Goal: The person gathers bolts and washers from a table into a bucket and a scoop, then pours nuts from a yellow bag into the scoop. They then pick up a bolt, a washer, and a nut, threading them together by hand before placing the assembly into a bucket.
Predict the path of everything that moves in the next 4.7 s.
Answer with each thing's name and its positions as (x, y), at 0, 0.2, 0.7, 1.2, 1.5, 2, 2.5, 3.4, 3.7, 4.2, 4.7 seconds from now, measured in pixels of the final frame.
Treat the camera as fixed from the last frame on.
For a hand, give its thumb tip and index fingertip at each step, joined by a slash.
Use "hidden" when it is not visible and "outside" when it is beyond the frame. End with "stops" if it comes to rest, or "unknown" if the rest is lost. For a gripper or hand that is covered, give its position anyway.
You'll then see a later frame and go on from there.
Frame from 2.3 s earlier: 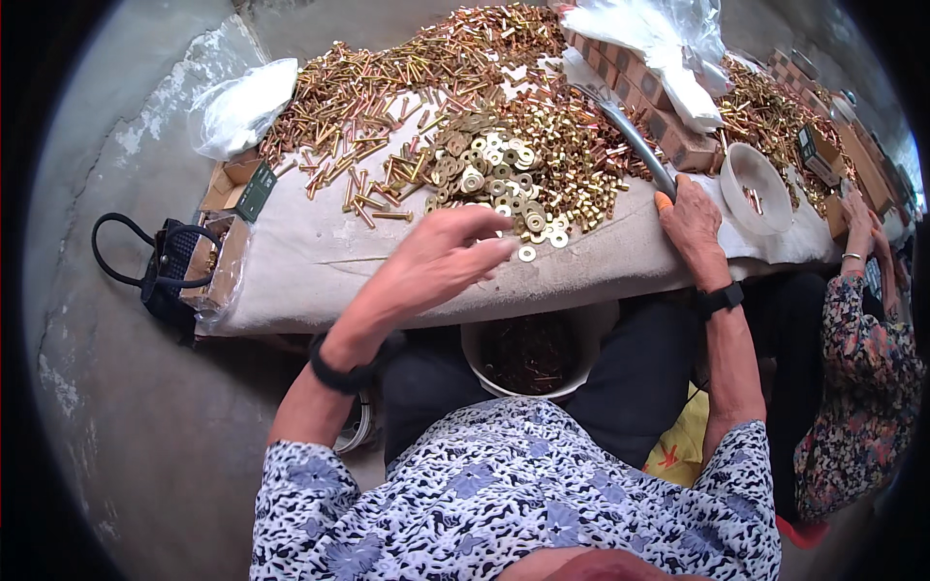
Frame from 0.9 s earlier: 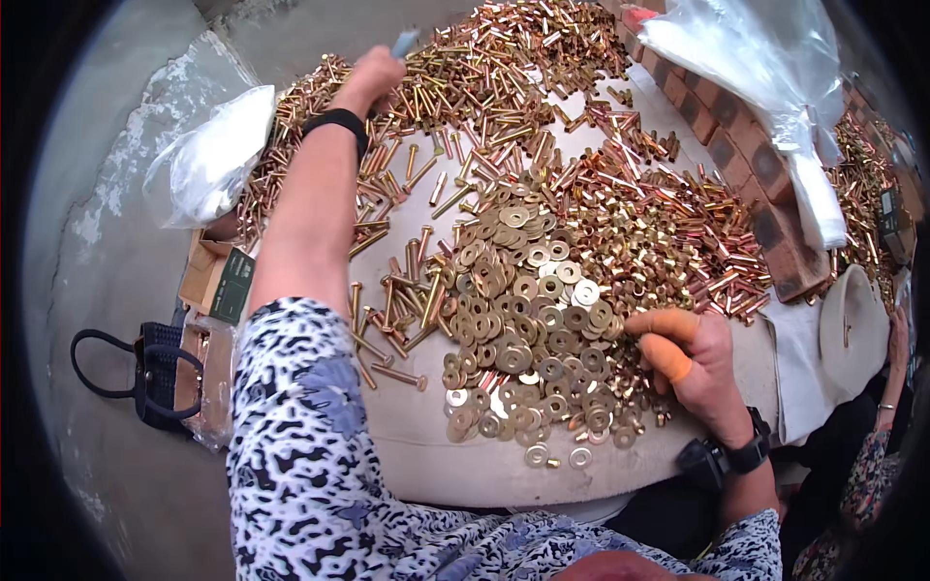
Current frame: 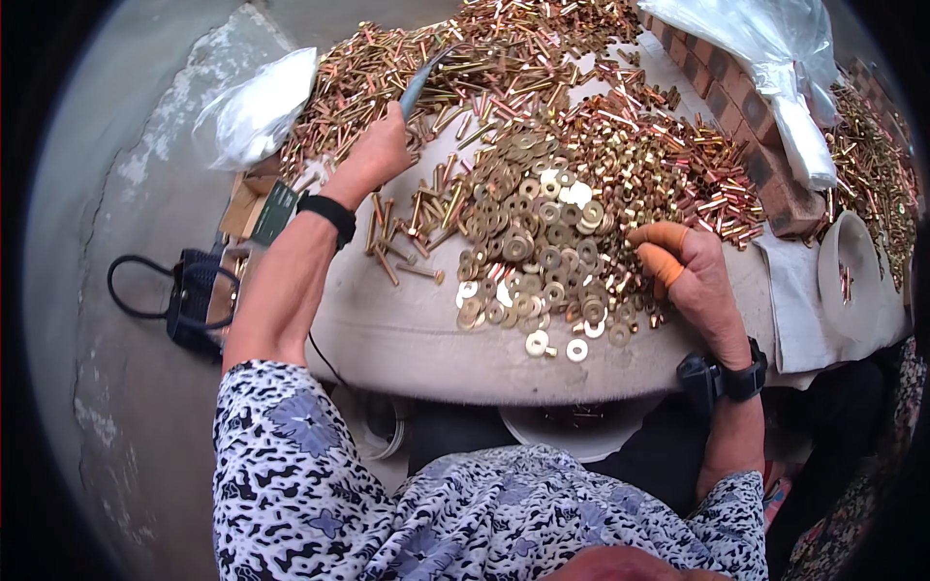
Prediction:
metal hand rake: (417, 83) (386, 149) (338, 27) (405, 49) (366, 105) (309, 223) (299, 98) (369, 77) (488, 33) (435, 92) (393, 179)
left hand: (390, 140)/(390, 116) (365, 218)/(358, 170) (335, 61)/(328, 40) (394, 77)/(396, 67) (344, 150)/(351, 115) (310, 301)/(296, 242) (299, 145)/(295, 121) (370, 126)/(360, 99) (470, 64)/(464, 62) (423, 126)/(415, 128) (380, 246)/(376, 199)
right hand: (644, 255)/(637, 246) (648, 268)/(642, 258) (648, 276)/(644, 262) (641, 287)/(640, 269) (640, 284)/(639, 269) (640, 281)/(639, 269) (641, 280)/(637, 267) (637, 285)/(636, 273) (628, 289)/(627, 277) (637, 290)/(635, 277) (643, 283)/(641, 272)

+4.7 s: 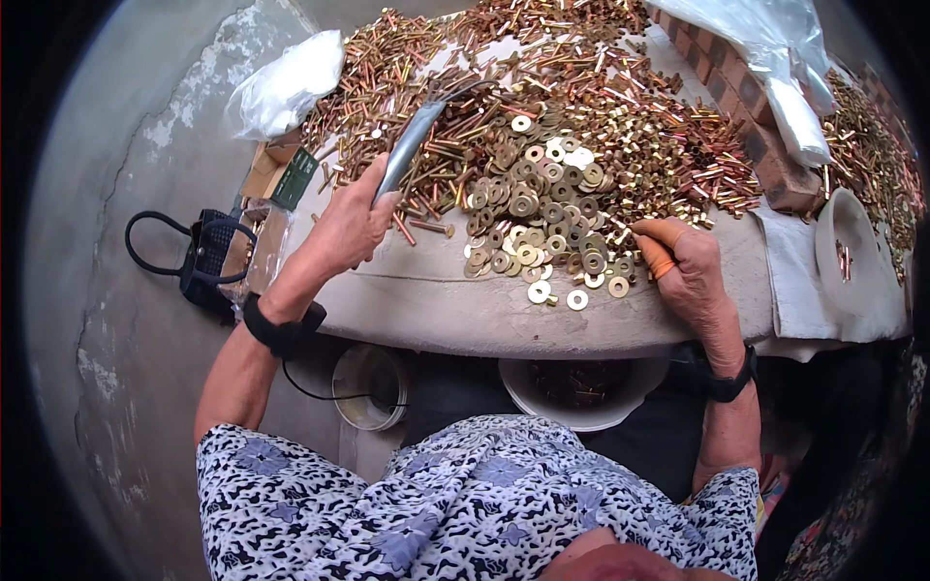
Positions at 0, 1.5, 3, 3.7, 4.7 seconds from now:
metal hand rake: (413, 138) (509, 136) (573, 28) outside (726, 116)
left hand: (396, 197)/(395, 157) (523, 286)/(498, 201) (360, 197)/(342, 174) (349, 197)/(335, 178) (353, 187)/(340, 175)
right hand: (642, 241)/(641, 230) (528, 235)/(539, 210) (609, 41)/(612, 40) outside (764, 220)/(770, 179)

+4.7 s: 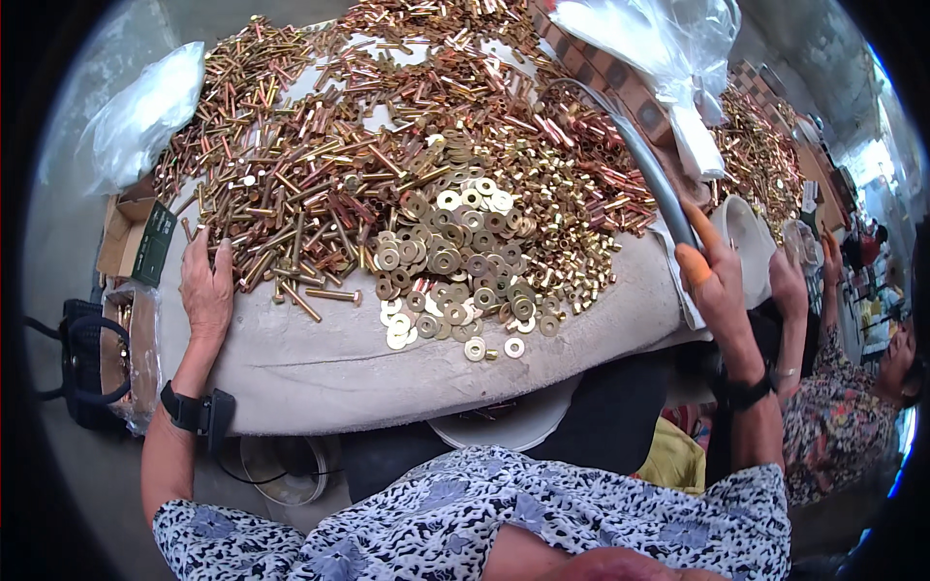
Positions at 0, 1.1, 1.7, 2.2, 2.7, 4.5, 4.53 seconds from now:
metal hand rake: (642, 153) (463, 20) (536, 101) (584, 167) (437, 67) (271, 191) (274, 196)
left hand: (223, 245)/(204, 230) (227, 257)/(210, 238) (232, 235)/(207, 222) (231, 235)/(206, 225) (242, 231)/(220, 222) (242, 206)/(227, 196) (247, 211)/(233, 202)
right hand: (678, 247)/(678, 206) (482, 37)/(487, 34) (577, 157)/(569, 111) (609, 243)/(615, 189) (464, 93)/(466, 89) (338, 235)/(309, 184) (346, 243)/(316, 191)

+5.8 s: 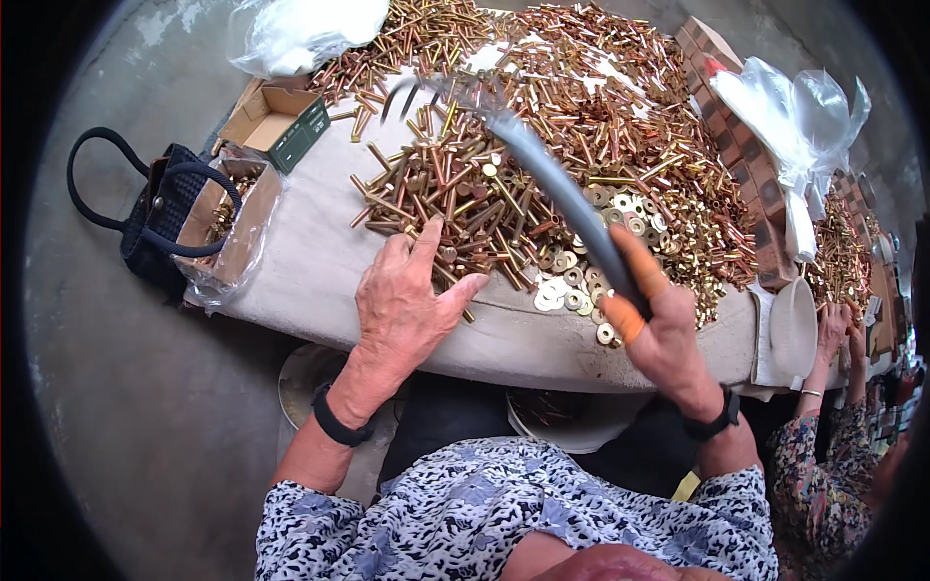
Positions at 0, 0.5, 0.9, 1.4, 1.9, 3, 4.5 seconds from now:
metal hand rake: (541, 167) (550, 87) (581, 144) (606, 200) (638, 243) (388, 243) (306, 150)
left hand: (477, 283)/(431, 217) (483, 301)/(424, 214) (470, 314)/(441, 212) (493, 281)/(443, 194) (511, 269)/(449, 191) (391, 249)/(421, 248) (309, 196)/(287, 179)
right hand: (605, 301)/(619, 228) (576, 130)/(573, 106) (616, 215)/(612, 165) (625, 311)/(644, 245) (644, 370)/(676, 317) (469, 394)/(470, 346) (591, 380)/(593, 360)

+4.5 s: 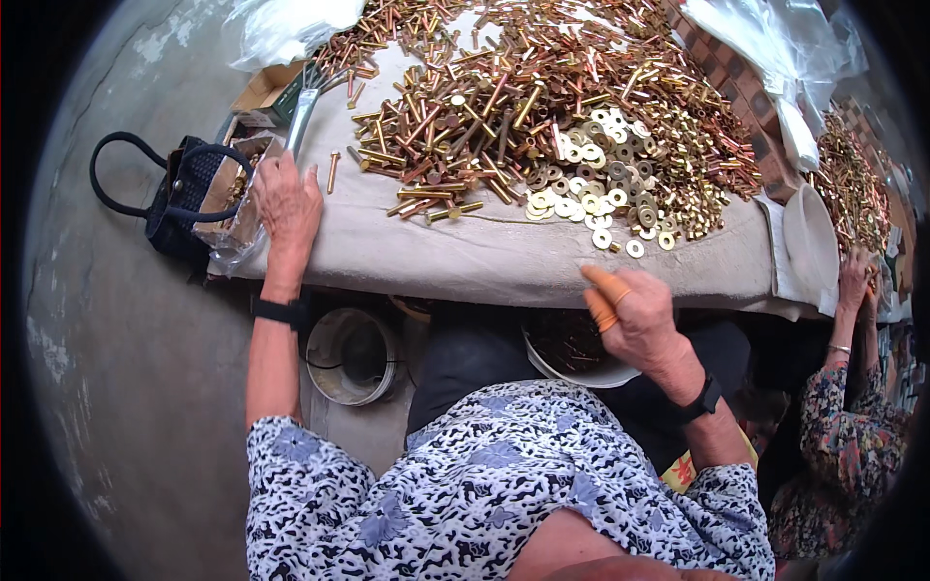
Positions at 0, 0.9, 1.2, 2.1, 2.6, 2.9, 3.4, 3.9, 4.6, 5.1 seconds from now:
brass hex bolt: hidden (422, 205) (515, 244) (605, 261) (606, 267) (606, 242) (616, 256) (613, 257) (606, 265) (604, 270)
flat brass washer: (635, 248) (635, 248) (628, 247) (645, 238) (638, 268) (630, 246) (637, 258) (634, 261) (626, 270) (623, 278)
copper-coloured sleeve: hidden hidden hidden hidden hidden hidden (717, 170) (718, 166) (631, 250) (631, 256)
left hand: (307, 164)/(286, 153) (402, 204)/(403, 204) (521, 244)/(517, 247) (600, 277)/(605, 279) (599, 268)/(609, 282) (599, 253)/(608, 262) (604, 266)/(610, 282) (601, 270)/(607, 283) (599, 275)/(599, 285) (590, 276)/(591, 292)
right hand: (590, 295)/(588, 271) (623, 244)/(622, 236) (623, 244)/(622, 234) (632, 241)/(634, 236) (618, 273)/(619, 249) (706, 169)/(718, 158) (708, 169)/(709, 165) (710, 170)/(715, 165) (636, 257)/(633, 241) (648, 263)/(639, 248)

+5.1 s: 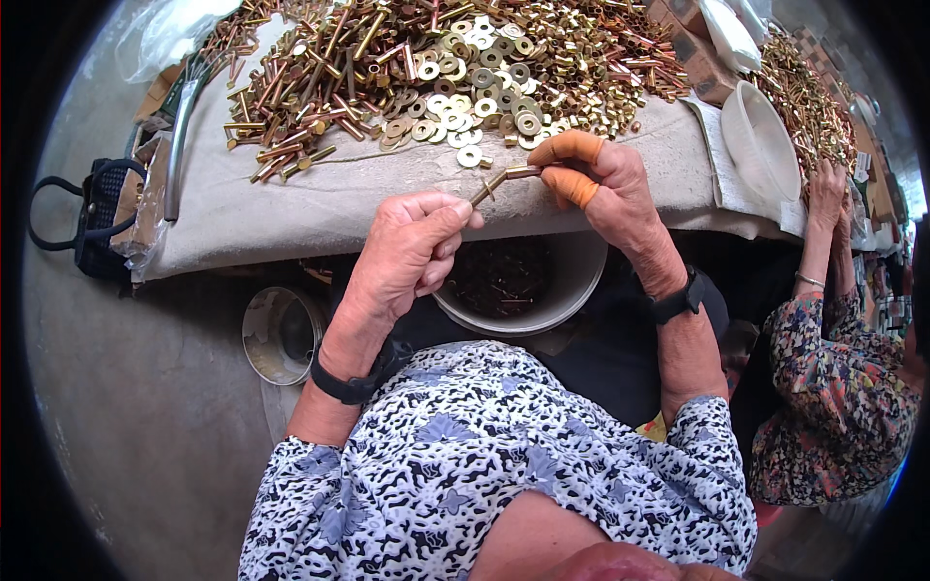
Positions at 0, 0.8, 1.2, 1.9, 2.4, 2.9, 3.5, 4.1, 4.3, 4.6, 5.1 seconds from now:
brass hex bolt: (485, 192) (490, 201) (496, 217) (462, 201) (467, 208) (473, 210) (490, 218) (486, 198) (491, 194) (509, 209) (502, 203)
flat brass washer: (487, 189) (490, 201) (478, 203) (457, 207) (461, 214) (468, 221) (483, 228) (479, 204) (484, 202) (501, 215) (495, 209)
copper-coloured sleeve: (523, 173) (544, 173) (504, 211) (473, 190) (479, 197) (482, 202) (501, 213) (495, 191) (499, 188) (519, 202) (511, 194)
small brass nut: hidden hidden hidden hidden (499, 182) (500, 180) (523, 195) (518, 178) (523, 172) (543, 188) (532, 176)
left hand: (466, 201)/(475, 223) (467, 211)/(476, 235) (493, 215)/(505, 224) (452, 208)/(461, 218) (458, 215)/(465, 228) (462, 219)/(472, 232) (479, 223)/(485, 238) (476, 205)/(482, 217) (480, 205)/(485, 218) (498, 217)/(502, 228) (492, 210)/(501, 224)
right hand: (547, 179)/(533, 162) (558, 174)/(552, 163) (503, 211)/(505, 207) (506, 175)/(493, 160) (504, 187)/(501, 176) (507, 186)/(502, 175) (528, 195)/(523, 187) (525, 174)/(520, 167) (535, 158)/(534, 147) (532, 163)/(533, 160) (543, 164)/(534, 144)

